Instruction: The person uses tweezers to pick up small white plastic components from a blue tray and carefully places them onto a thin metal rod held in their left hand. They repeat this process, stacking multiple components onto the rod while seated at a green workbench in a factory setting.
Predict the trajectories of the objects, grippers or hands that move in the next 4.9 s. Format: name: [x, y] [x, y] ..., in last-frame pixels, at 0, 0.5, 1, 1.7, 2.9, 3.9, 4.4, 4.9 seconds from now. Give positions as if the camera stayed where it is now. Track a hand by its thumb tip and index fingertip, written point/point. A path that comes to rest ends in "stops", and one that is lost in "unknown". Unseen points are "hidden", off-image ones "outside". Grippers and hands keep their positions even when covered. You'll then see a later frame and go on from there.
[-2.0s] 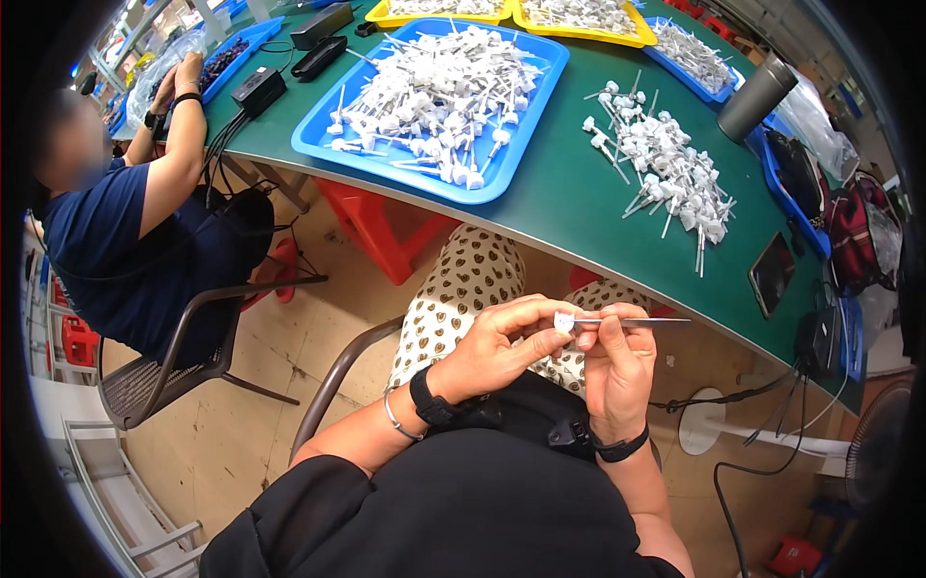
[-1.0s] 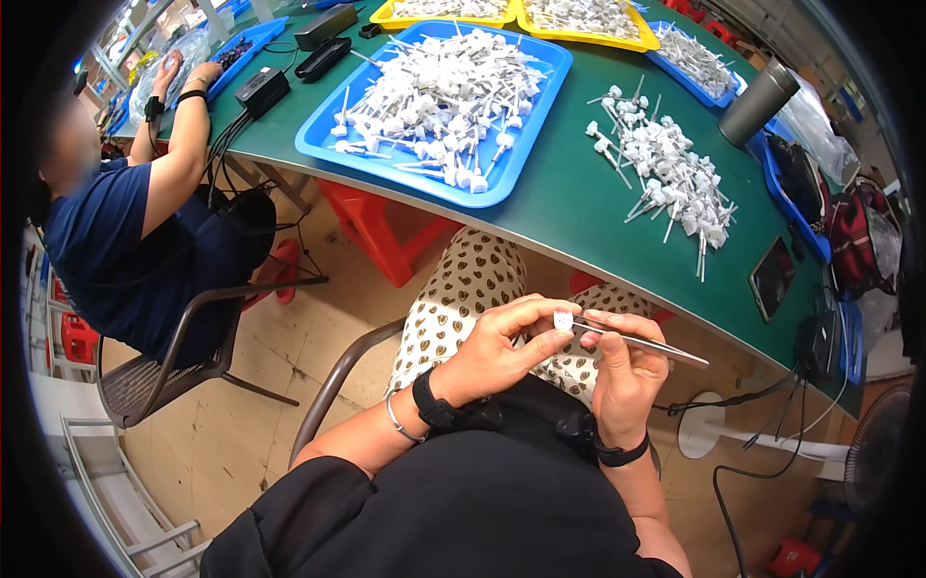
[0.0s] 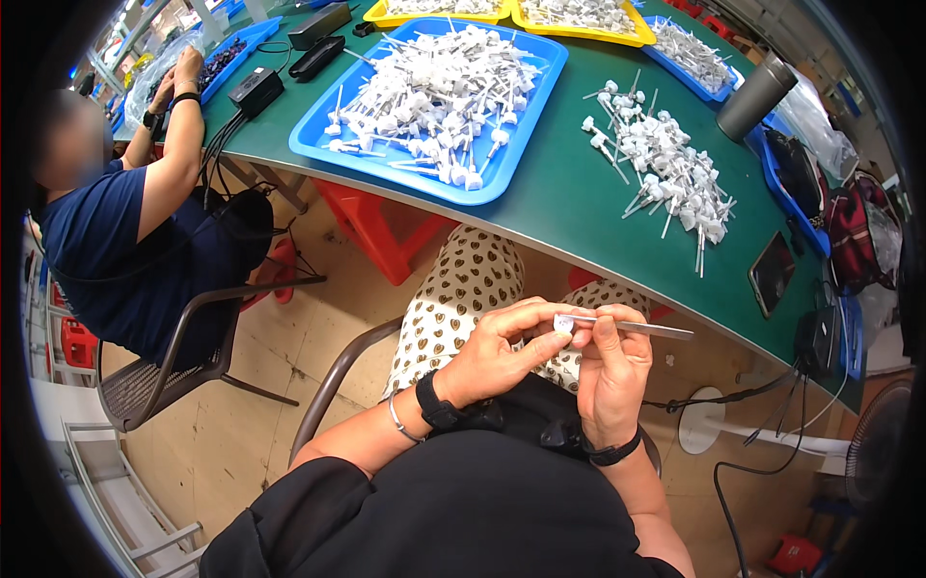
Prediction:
metal tweezers: [634, 327] [639, 331] [634, 342] [631, 303] [573, 320] [592, 317] [657, 326] [644, 341]
white plastic component with stem: [563, 324] [560, 320] [561, 319] [560, 305] [550, 307] [538, 290] [532, 280] [525, 283]
left hand: [562, 340]/[578, 314] [558, 340]/[571, 305] [557, 339]/[568, 304] [562, 316]/[581, 299] [546, 309]/[564, 301] [542, 303]/[553, 301] [542, 299]/[553, 292] [538, 299]/[552, 281]
right hand: [605, 323]/[603, 309] [615, 325]/[616, 308] [588, 333]/[595, 316] [597, 298]/[596, 290] [553, 334]/[545, 333] [575, 320]/[563, 310] [636, 322]/[633, 297] [612, 357]/[616, 328]

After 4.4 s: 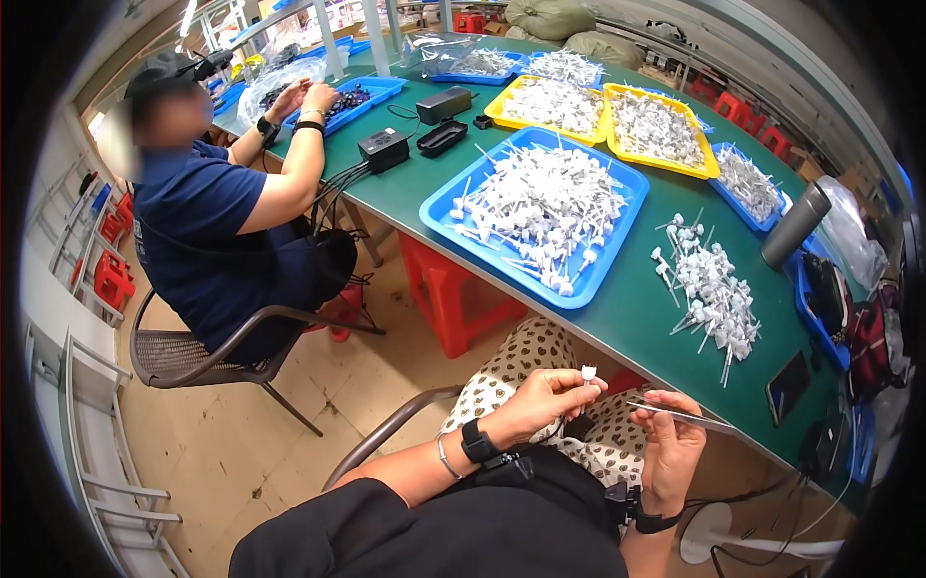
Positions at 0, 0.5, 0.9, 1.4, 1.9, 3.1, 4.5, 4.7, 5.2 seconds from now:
metal tweezers: [681, 418] [669, 426] [675, 420] [661, 425] [648, 455] [651, 447] stops
white plastic component with stem: [589, 373] [583, 374] [594, 387] [598, 404] [602, 403] [606, 410] stops
left hand: [594, 389]/[603, 385] [591, 389]/[604, 376] [595, 400]/[609, 384] [597, 412]/[612, 397] [598, 416]/[610, 399] [602, 417]/[612, 407] stops
right hand: [665, 413]/[667, 395] [643, 435]/[650, 415] [646, 419]/[656, 397] [630, 420]/[637, 405] [614, 437]/[632, 427] [615, 422]/[626, 415] [628, 425]/[635, 415] stops

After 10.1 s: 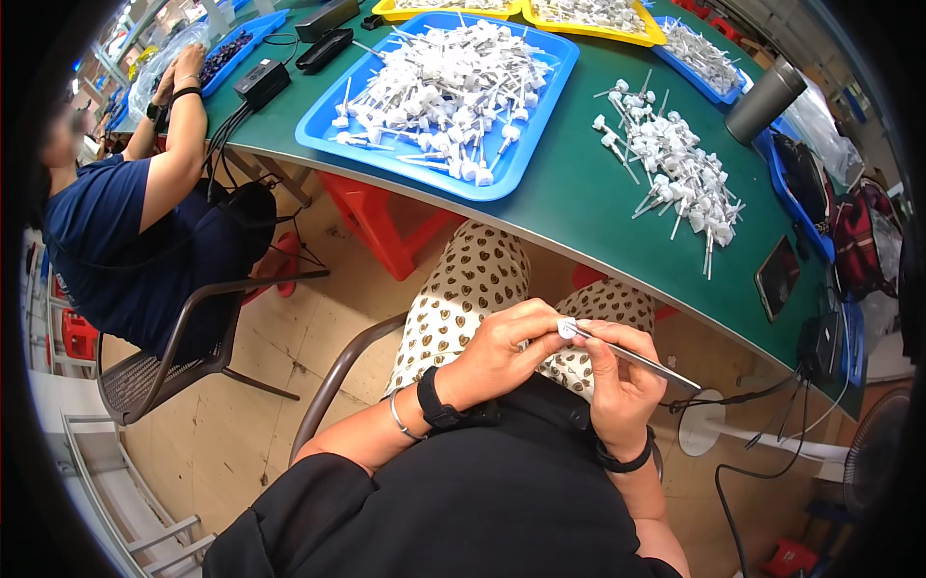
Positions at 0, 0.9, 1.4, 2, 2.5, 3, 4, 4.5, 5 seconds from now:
right hand: [587, 341]/[594, 329] [605, 329]/[604, 320] [607, 329]/[606, 320] [599, 332]/[599, 325] stops

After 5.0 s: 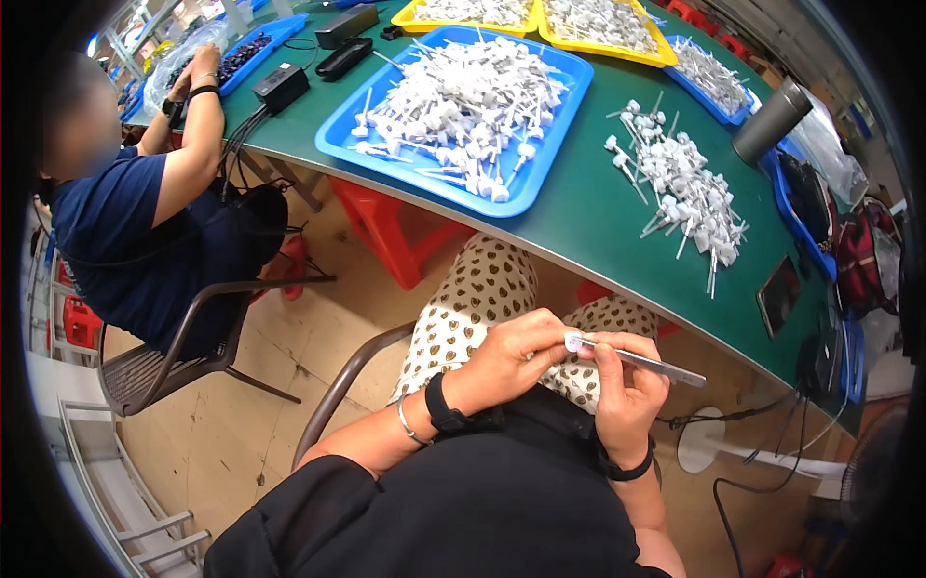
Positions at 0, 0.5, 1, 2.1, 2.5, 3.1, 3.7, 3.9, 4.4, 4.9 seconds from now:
metal tweezers: [644, 363] [663, 341] [664, 348] [634, 367] [641, 365] [647, 361] [625, 385] [636, 380] [636, 375] [654, 378]
white plastic component with stem: [573, 341] [577, 319] [588, 321] [580, 319] [584, 323] [582, 328] [547, 286] [561, 297] [575, 315] [577, 339]
left hand: [567, 350]/[581, 338] [574, 333]/[580, 326] [586, 338]/[588, 334] [578, 334]/[581, 333] [578, 339]/[585, 332] [580, 346]/[588, 335] [551, 305]/[559, 296] [564, 315]/[570, 307] [570, 333]/[576, 320] [567, 348]/[578, 333]
right hand: [598, 346]/[598, 338] [643, 328]/[637, 309] [641, 348]/[635, 330] [602, 368]/[605, 353] [610, 363]/[610, 346] [612, 355]/[617, 338] [576, 380]/[588, 360] [590, 377]/[601, 356] [595, 373]/[606, 352] [608, 363]/[618, 345]

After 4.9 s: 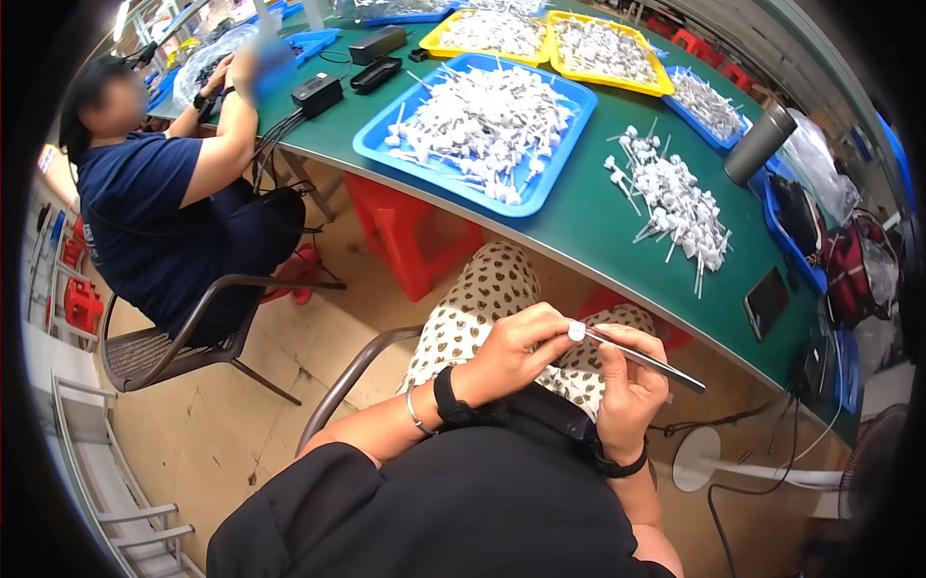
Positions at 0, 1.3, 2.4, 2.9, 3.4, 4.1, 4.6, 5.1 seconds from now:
metal tweezers: [645, 360] [639, 355] [640, 358] [628, 372] [641, 357] [635, 363] stops
right hand: [603, 347]/[612, 330] [593, 340]/[600, 331] [593, 340]/[599, 335] stops

